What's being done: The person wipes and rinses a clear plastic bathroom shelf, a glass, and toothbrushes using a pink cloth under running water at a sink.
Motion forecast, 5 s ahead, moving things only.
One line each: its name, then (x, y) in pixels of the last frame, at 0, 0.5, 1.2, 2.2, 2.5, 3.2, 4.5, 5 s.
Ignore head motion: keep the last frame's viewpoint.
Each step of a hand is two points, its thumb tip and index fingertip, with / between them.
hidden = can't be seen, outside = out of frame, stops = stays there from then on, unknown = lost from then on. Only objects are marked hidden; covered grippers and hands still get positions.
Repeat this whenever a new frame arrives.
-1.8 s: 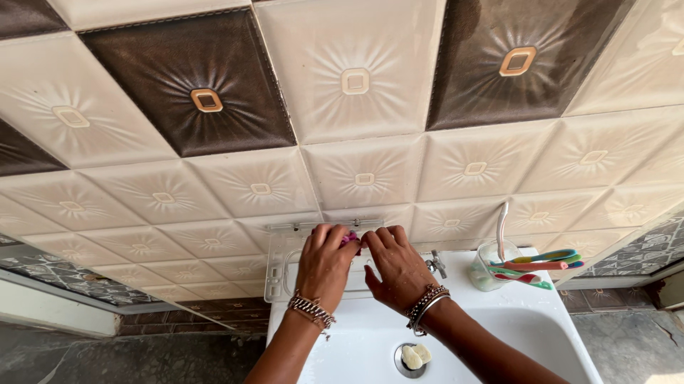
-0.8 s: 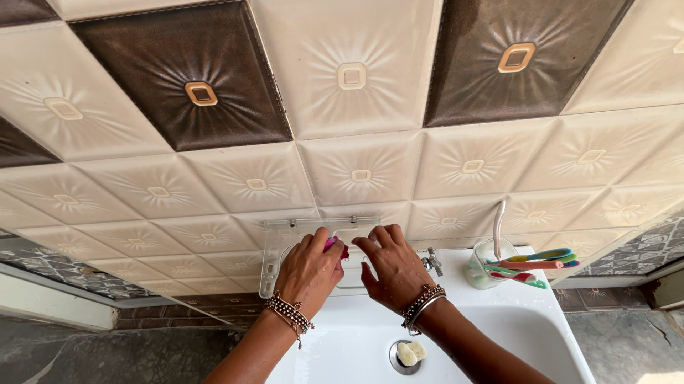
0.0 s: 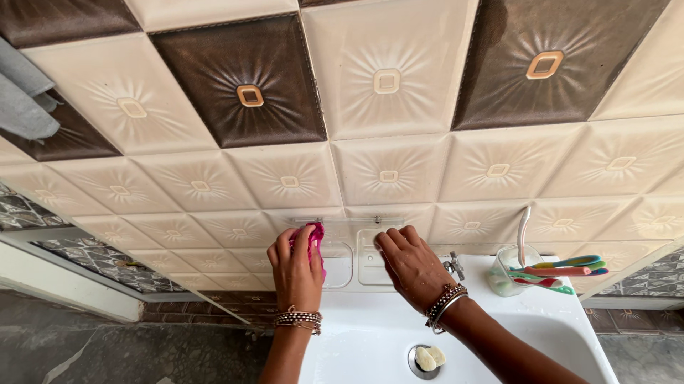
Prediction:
pink cloth: (314, 241) (308, 238) (302, 266) (314, 302) (302, 297) (295, 288) (300, 287) (303, 319)
left hand: (316, 247)/(310, 229) (305, 230)/(294, 238) (302, 249)/(323, 245) (311, 276)/(330, 272) (302, 272)/(311, 277) (302, 265)/(295, 266) (298, 251)/(297, 265) (271, 292)/(289, 286)
right hand: (381, 258)/(377, 244) (320, 299)/(324, 246) (289, 293)/(292, 250) (315, 276)/(295, 248) (326, 273)/(296, 250) (327, 272)/(299, 251) (319, 269)/(299, 246) (319, 268)/(303, 242)

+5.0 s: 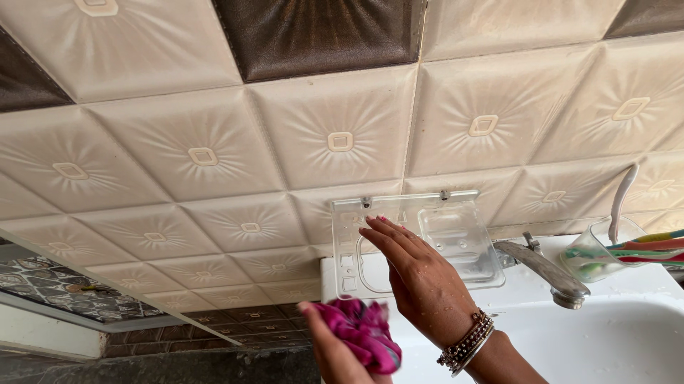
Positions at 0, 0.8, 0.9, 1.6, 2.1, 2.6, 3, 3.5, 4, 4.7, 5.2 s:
pink cloth: (361, 331) (400, 310) (426, 337) (370, 321) (327, 286) (323, 245) (387, 253) (437, 261) (365, 210) (373, 250) (381, 249)
left hand: (313, 300)/(333, 290) (365, 291)/(383, 271) (359, 305)/(381, 281) (359, 289)/(357, 286) (354, 282)/(347, 289) (350, 247)/(330, 240) (377, 260)/(386, 238) (455, 308)/(463, 284) (373, 221)/(353, 207) (361, 238)/(368, 220) (382, 245)/(396, 233)
right hand: (389, 259)/(363, 225) (396, 270)/(365, 226) (408, 257)/(380, 218) (424, 289)/(396, 244) (363, 310)/(368, 289) (354, 301)/(369, 291) (415, 303)/(412, 275) (467, 254)/(446, 227) (448, 252)/(439, 218) (431, 284)/(405, 229) (465, 294)/(433, 228)

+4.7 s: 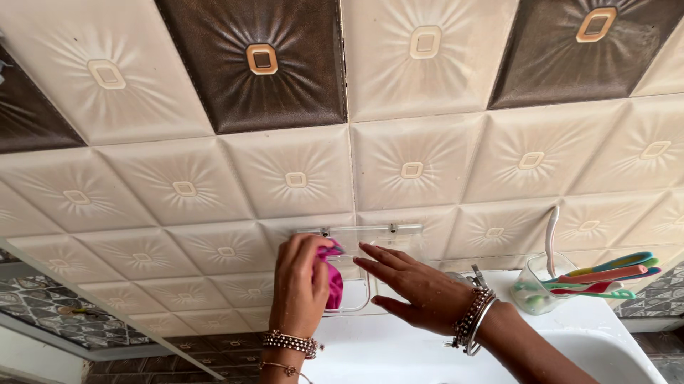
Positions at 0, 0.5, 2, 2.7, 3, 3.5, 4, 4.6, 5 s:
pink cloth: (330, 272) (346, 274) (398, 279) (382, 336) (420, 303) (409, 328) (392, 252) (391, 244) (318, 244)
left hand: (320, 261)/(326, 247) (346, 271)/(360, 261) (399, 280)/(399, 263) (370, 330)/(374, 317) (419, 292)/(420, 279) (397, 316)/(400, 308) (411, 278)/(403, 253) (392, 263)/(397, 247) (331, 252)/(310, 230)
right hand: (375, 302)/(357, 255) (405, 313)/(381, 255) (437, 246)/(433, 244) (436, 265)/(427, 243) (428, 265)/(416, 243) (432, 258)/(414, 243) (437, 248)/(430, 245) (409, 283)/(399, 218) (386, 308)/(366, 250)

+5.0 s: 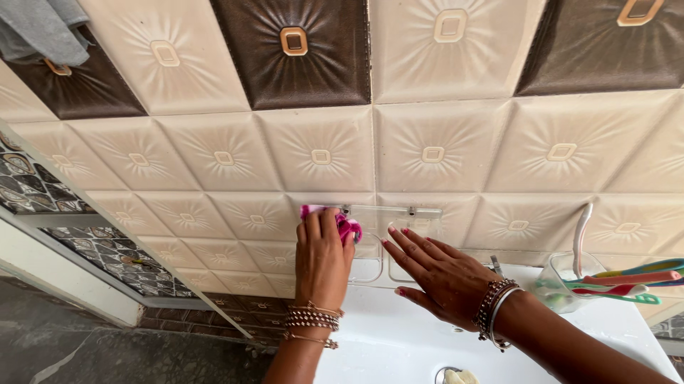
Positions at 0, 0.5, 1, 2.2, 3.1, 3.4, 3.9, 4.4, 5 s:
pink cloth: (340, 225) (321, 220) (320, 220) (342, 302) (382, 300) (401, 274) (356, 286) (364, 277) (373, 267)
left hand: (351, 235)/(334, 212) (332, 213)/(315, 220) (332, 216)/(321, 225) (339, 281)/(343, 281) (354, 310)/(380, 285) (378, 278)/(396, 261) (356, 281)/(351, 264) (448, 279)/(426, 258) (379, 269)/(379, 253)
right hand: (397, 294)/(385, 237) (326, 292)/(343, 219) (313, 285)/(344, 219) (359, 267)/(328, 225) (430, 290)/(411, 249) (432, 292)/(412, 254) (450, 279)/(418, 238) (438, 273)/(425, 245) (410, 318)/(384, 297)

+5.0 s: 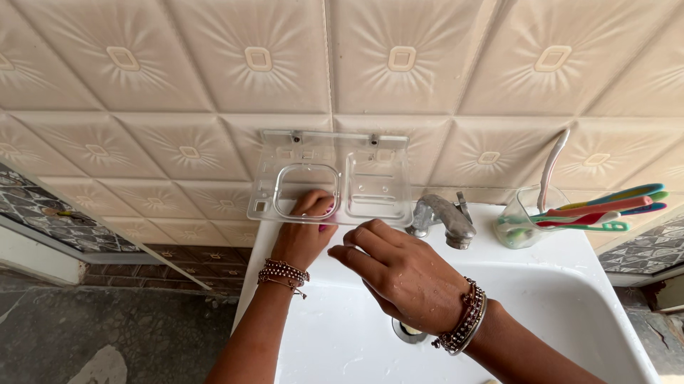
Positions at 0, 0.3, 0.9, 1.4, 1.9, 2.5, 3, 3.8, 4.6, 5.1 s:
pink cloth: (326, 219) (289, 213) (285, 226) (308, 277) (427, 294) (436, 298) (417, 332) (427, 363) (433, 329) (438, 308)
metal tap handle: (463, 207) (463, 207) (463, 207) (463, 207) (462, 217) (472, 222) stops
left hand: (333, 220)/(333, 202) (308, 219)/(283, 202) (292, 236)/(293, 209) (296, 269)/(316, 258) (421, 267)/(429, 266) (446, 278)/(443, 279) (404, 301)/(410, 308) (443, 308)/(432, 314) (415, 280)/(425, 271) (418, 262)/(435, 284)
right hand: (366, 271)/(335, 249) (362, 271)/(357, 232) (315, 260)/(311, 228) (348, 271)/(342, 258) (457, 221)/(454, 198) (463, 285)/(462, 266) (424, 298)/(405, 298) (417, 298)/(402, 316) (417, 281)/(425, 274) (445, 273)/(418, 280)

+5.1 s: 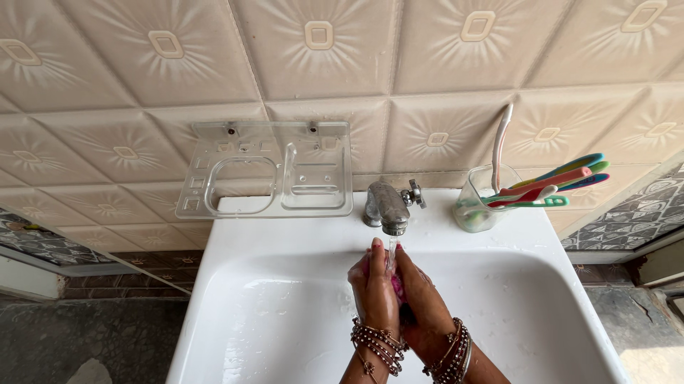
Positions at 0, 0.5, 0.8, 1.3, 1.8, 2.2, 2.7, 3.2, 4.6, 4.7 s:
pink cloth: (397, 284) (374, 293) (369, 280) (397, 275) (408, 280) (388, 285) hidden hidden (296, 152) (237, 151)
metal tap handle: (416, 194) (416, 194) (416, 194) (416, 194) (400, 195) (417, 200) stops
left hand: (375, 240)/(396, 261) (355, 280)/(354, 242) (341, 275)/(355, 263) (373, 249)/(379, 246) (390, 256)/(385, 235) (368, 246)/(377, 251) (354, 245)/(363, 254) (351, 242)/(374, 254) (268, 178)/(302, 157) (228, 179)/(249, 144)
right hand: (400, 248)/(377, 258) (366, 252)/(353, 260) (365, 241)/(366, 263) (413, 224)/(424, 188) (394, 179)/(398, 166) (400, 248)/(382, 243) (363, 256)/(359, 250) (361, 252)/(342, 260) (348, 190)/(334, 172) (348, 186)/(337, 172)

